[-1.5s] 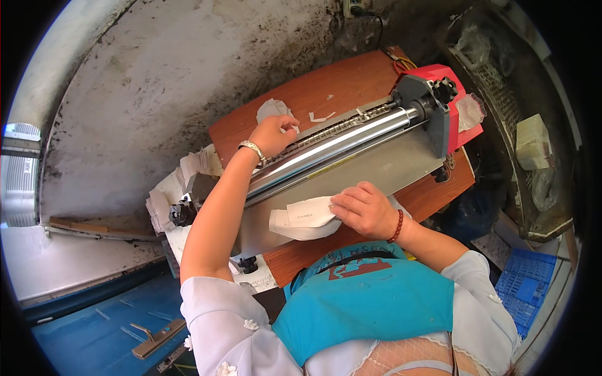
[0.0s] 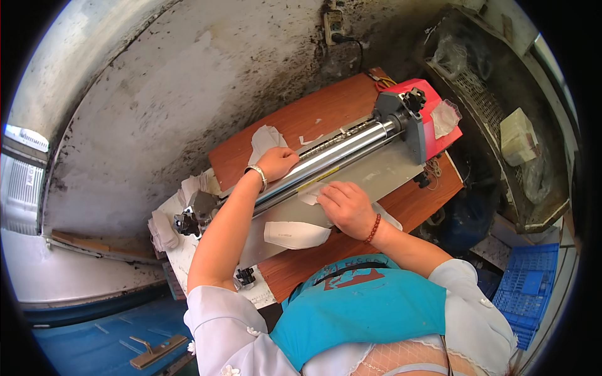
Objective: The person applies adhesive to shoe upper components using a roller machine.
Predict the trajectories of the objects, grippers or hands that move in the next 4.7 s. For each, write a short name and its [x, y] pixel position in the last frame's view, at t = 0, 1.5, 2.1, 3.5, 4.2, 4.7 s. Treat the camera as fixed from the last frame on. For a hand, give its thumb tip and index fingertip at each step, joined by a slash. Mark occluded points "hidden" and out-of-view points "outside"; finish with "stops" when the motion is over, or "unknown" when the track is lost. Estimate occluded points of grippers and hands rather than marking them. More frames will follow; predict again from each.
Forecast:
white shoe upper piece: [315, 195] [300, 151] [326, 158] [343, 201] [252, 123] [269, 146]
left hand: [296, 159]/[296, 162] [288, 156]/[288, 153] [308, 166]/[309, 158] [313, 177]/[317, 168] [245, 116]/[245, 117] [266, 160]/[268, 159]
right hand: [329, 206]/[324, 199] [344, 219]/[339, 214] [339, 170]/[343, 143] [340, 195]/[331, 189] [345, 202]/[336, 199] [340, 213]/[336, 206]

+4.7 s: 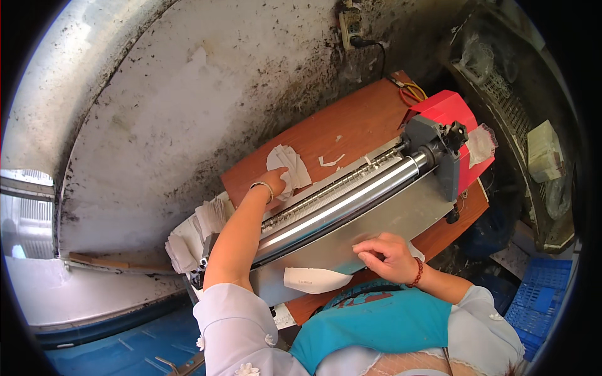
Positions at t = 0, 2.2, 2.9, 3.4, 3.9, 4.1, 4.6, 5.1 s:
white shoe upper piece: [285, 166] [280, 180] hidden hidden hidden hidden hidden hidden
white shoe upper piece: [316, 279] [346, 259] [316, 175] [283, 173] [283, 174] [285, 172] [285, 172] hidden
white shoe upper piece: hidden [333, 259] [333, 258] [332, 261] [332, 262] [334, 261] [339, 231] [282, 151]
left hand: [282, 182]/[284, 179] [314, 194]/[311, 200] [296, 161]/[297, 158] [271, 169]/[270, 164] [278, 180]/[280, 175] [282, 183]/[283, 174] [313, 189]/[309, 189] [270, 161]/[269, 158]
right hand: [362, 258]/[358, 251] [374, 247]/[370, 241] [368, 248]/[366, 241] [355, 272]/[347, 259] [356, 270]/[351, 263] [359, 270]/[351, 265] [363, 242]/[356, 236] [373, 262]/[369, 259]

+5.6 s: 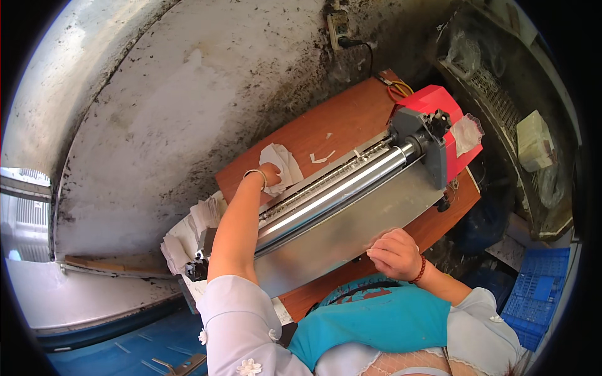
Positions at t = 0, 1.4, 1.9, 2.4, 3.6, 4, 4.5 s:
stack of white shoe upper pieces: hidden [388, 247] [327, 282] [305, 267] [311, 265] stops
white shoe upper piece: hidden hidden hidden [304, 259] [302, 161] [255, 144] [278, 162]
white shoe upper piece: hidden hidden hidden hidden [309, 259] [310, 261] [340, 234]
left hand: [278, 182]/[278, 176] [353, 164]/[337, 169] [312, 182]/[305, 182] [290, 192]/[284, 197] [284, 158]/[280, 151] [256, 151]/[253, 149] [268, 173]/[270, 167]
right hand: [377, 254]/[373, 251] [397, 257]/[400, 251] [345, 276]/[338, 259] [327, 254]/[321, 247] [337, 249]/[337, 241] [336, 253]/[335, 251] [365, 225]/[363, 223]

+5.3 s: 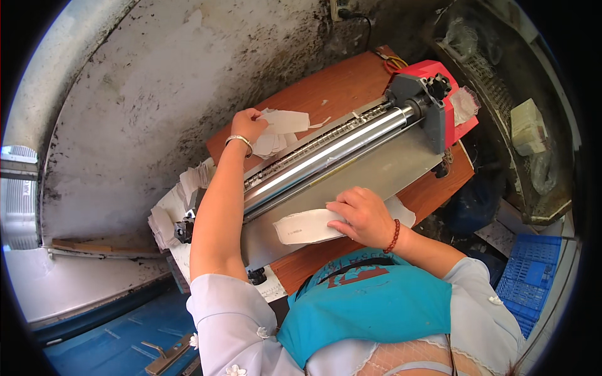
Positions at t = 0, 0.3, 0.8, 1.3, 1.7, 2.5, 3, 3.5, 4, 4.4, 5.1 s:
white shoe upper piece: [284, 121] [268, 134] [273, 120] hidden hidden hidden hidden hidden hidden hidden hidden
white shoe upper piece: [309, 227] [307, 228] [345, 191] [304, 135] [275, 131] [274, 124] [274, 124] [274, 124] hidden hidden hidden
white shoe upper piece: hidden hidden [310, 227] [310, 227] [310, 227] [309, 226] [337, 204] [299, 153] [258, 104] [271, 130] [273, 133]
left hand: [265, 124]/[265, 123] [260, 142]/[262, 139] [290, 138]/[285, 142] [282, 128]/[281, 125] [263, 140]/[263, 135] [277, 136]/[276, 130] [290, 141]/[292, 136] [293, 148]/[297, 144] [255, 117]/[256, 115] [265, 143]/[268, 143] [277, 130]/[277, 124]
right hand: [336, 223]/[334, 210] [335, 225]/[335, 219] [366, 190]/[359, 187] [339, 220]/[336, 204] [335, 222]/[333, 210] [336, 217]/[337, 217] [359, 199]/[360, 196] [352, 188]/[354, 182] [335, 223]/[332, 213] [332, 222]/[329, 212] [333, 235]/[327, 217]

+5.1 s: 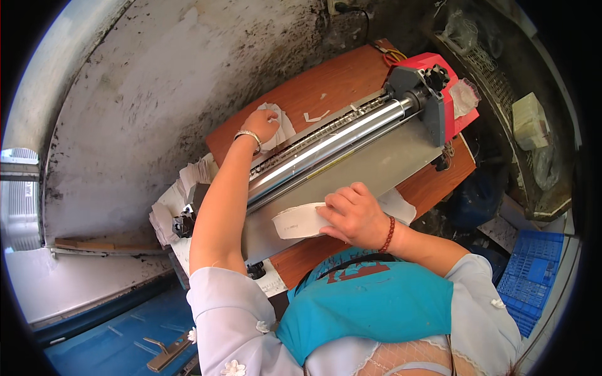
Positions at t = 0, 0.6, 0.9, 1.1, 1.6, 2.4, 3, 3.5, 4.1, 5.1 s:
white shoe upper piece: [307, 220] [305, 222] [315, 220] [340, 224] [344, 183] [241, 104] [269, 122] [267, 129] stops
white shoe upper piece: hidden hidden hidden [308, 220] [308, 220] [308, 220] [308, 220] [308, 218] [309, 217] [344, 176]
left hand: [275, 124]/[275, 118] [279, 127]/[280, 119] [286, 133]/[289, 125] [296, 139]/[301, 135] [306, 134]/[303, 143] [251, 118]/[249, 112] [269, 139]/[267, 140] [285, 128]/[286, 121] [322, 130]/[317, 137] [325, 121]/[319, 135]
right hand: [331, 228]/[324, 210] [337, 224]/[337, 221] [355, 204]/[356, 202] [374, 203]/[376, 202] [371, 189]/[374, 189] [338, 230]/[334, 221] [341, 227]/[338, 222] [338, 224]/[339, 223] [341, 216]/[338, 203] [371, 173]/[370, 171]

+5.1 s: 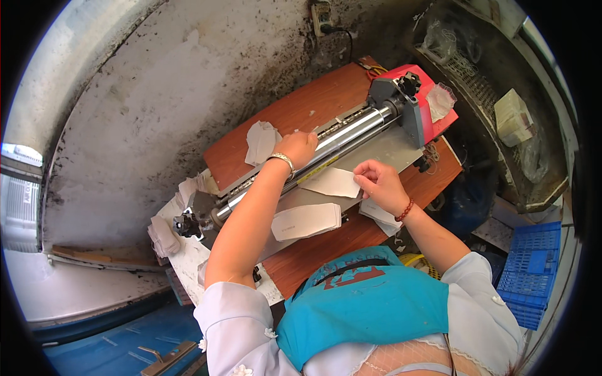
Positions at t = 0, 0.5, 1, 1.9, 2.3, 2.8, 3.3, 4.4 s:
white shoe upper piece: [331, 182] [286, 135] [260, 141] hidden hidden hidden hidden hidden
white shoe upper piece: [305, 221] [305, 221] [301, 224] [294, 146] [248, 136] [262, 142] hidden hidden
white shoe upper piece: hidden hidden hidden [301, 223] [301, 223] [332, 195] [294, 147] [260, 141]
left hand: [313, 134]/[308, 148] [268, 133]/[269, 130] [260, 157]/[260, 151] [279, 144]/[280, 141] [244, 135]/[243, 132] [264, 145]/[263, 146] [276, 140]/[276, 137] [333, 254]/[342, 246]
right hand: [356, 178]/[356, 177] [330, 215]/[327, 205] [326, 214]/[326, 209] [334, 200]/[334, 191] [326, 215]/[325, 210] [356, 185]/[354, 183] [330, 212]/[329, 203] [366, 186]/[364, 180]

